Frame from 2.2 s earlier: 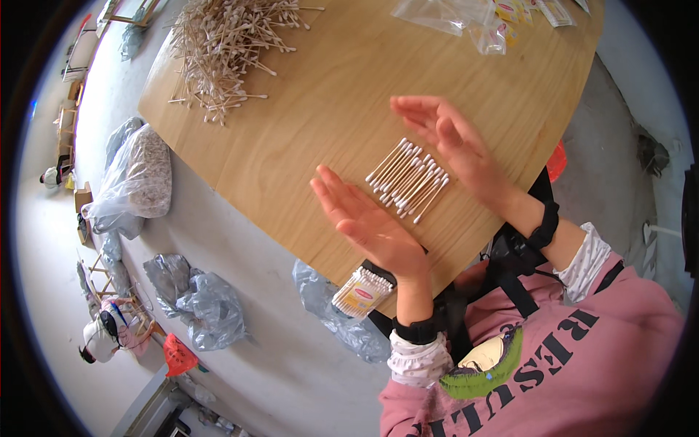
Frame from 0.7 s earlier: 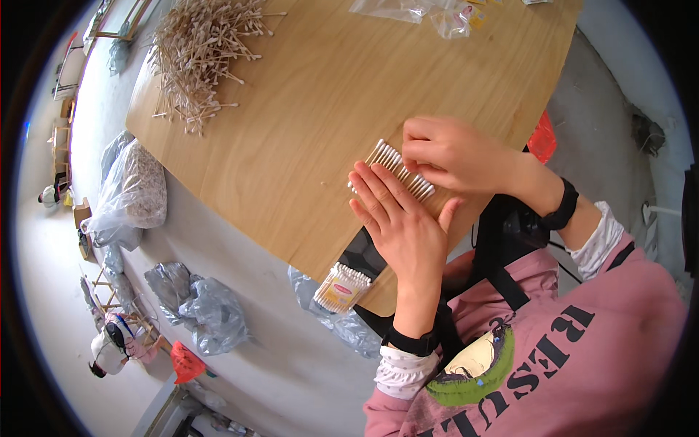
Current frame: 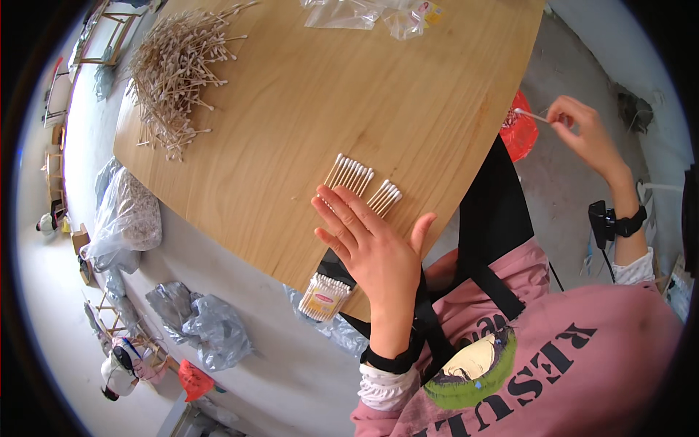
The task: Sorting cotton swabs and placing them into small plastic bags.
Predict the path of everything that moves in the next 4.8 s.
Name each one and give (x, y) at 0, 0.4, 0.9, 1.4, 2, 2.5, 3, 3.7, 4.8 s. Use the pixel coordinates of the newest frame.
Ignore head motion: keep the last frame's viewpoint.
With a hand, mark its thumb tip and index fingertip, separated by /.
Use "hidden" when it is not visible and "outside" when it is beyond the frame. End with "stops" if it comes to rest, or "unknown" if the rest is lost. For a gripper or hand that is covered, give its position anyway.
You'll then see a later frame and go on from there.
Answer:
row of cotton swabs: (358, 194) (352, 191) (342, 187) (342, 187) (343, 185) (338, 187) (338, 187) (347, 199) (358, 189)
single cotton swab: hidden hidden hidden (375, 207) (380, 205) (540, 117) hidden hidden hidden
right hand: (554, 124)/(551, 116) (506, 136)/(496, 124) (414, 191)/(394, 169) (396, 201)/(386, 189) (401, 190)/(404, 184) (554, 123)/(560, 117) (402, 147)/(377, 123) (369, 139)/(332, 137) (501, 120)/(507, 115)

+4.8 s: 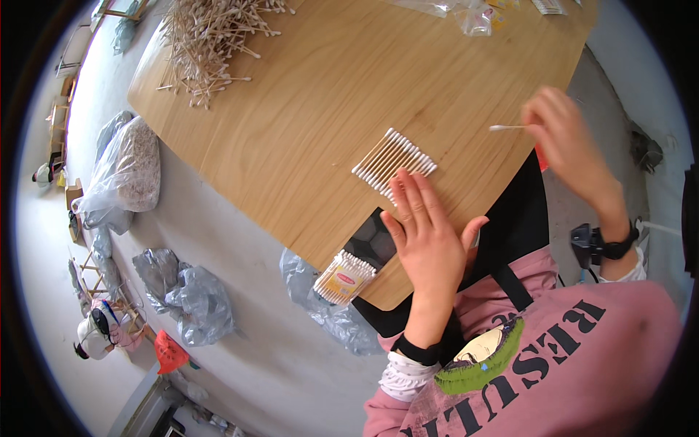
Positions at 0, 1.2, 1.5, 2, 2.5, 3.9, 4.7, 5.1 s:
row of cotton swabs: (394, 166) (391, 158) (392, 157) (391, 156) hidden (403, 165) (406, 188) (409, 186)
right hand: (544, 126)/(549, 122) (430, 161)/(433, 155) (436, 154)/(432, 147) (428, 144)/(427, 141) (421, 148)/(421, 143) (441, 123)/(387, 108) (490, 145)/(440, 111) (471, 162)/(420, 125)

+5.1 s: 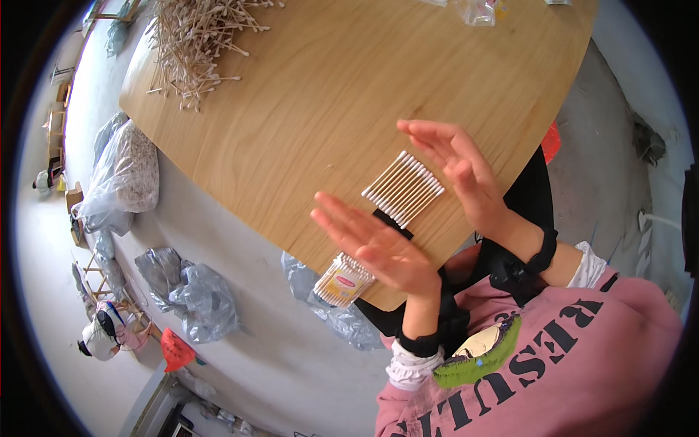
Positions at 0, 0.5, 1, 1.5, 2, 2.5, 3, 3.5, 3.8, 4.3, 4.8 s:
single cotton swab: hidden hidden hidden hidden hidden hidden (406, 183) (514, 142) hidden hidden hidden
left hand: (354, 254)/(315, 207) (336, 244)/(312, 185) (339, 256)/(305, 205) unknown
right hand: (466, 166)/(413, 125) (458, 151)/(397, 124) (482, 133)/(411, 112) (472, 136)/(457, 118) (452, 170)/(454, 181) (446, 166)/(442, 170) (423, 171)/(430, 167) (552, 143)/(548, 137) (578, 127)/(564, 117) (446, 177)/(450, 186) (448, 170)/(446, 181)

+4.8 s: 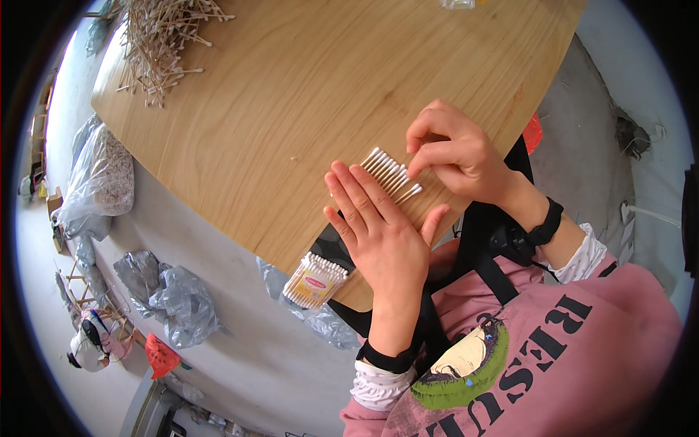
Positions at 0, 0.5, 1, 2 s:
right hand: (425, 161)/(422, 173) (423, 157)/(420, 169) (409, 151)/(409, 159) (407, 142)/(399, 149)

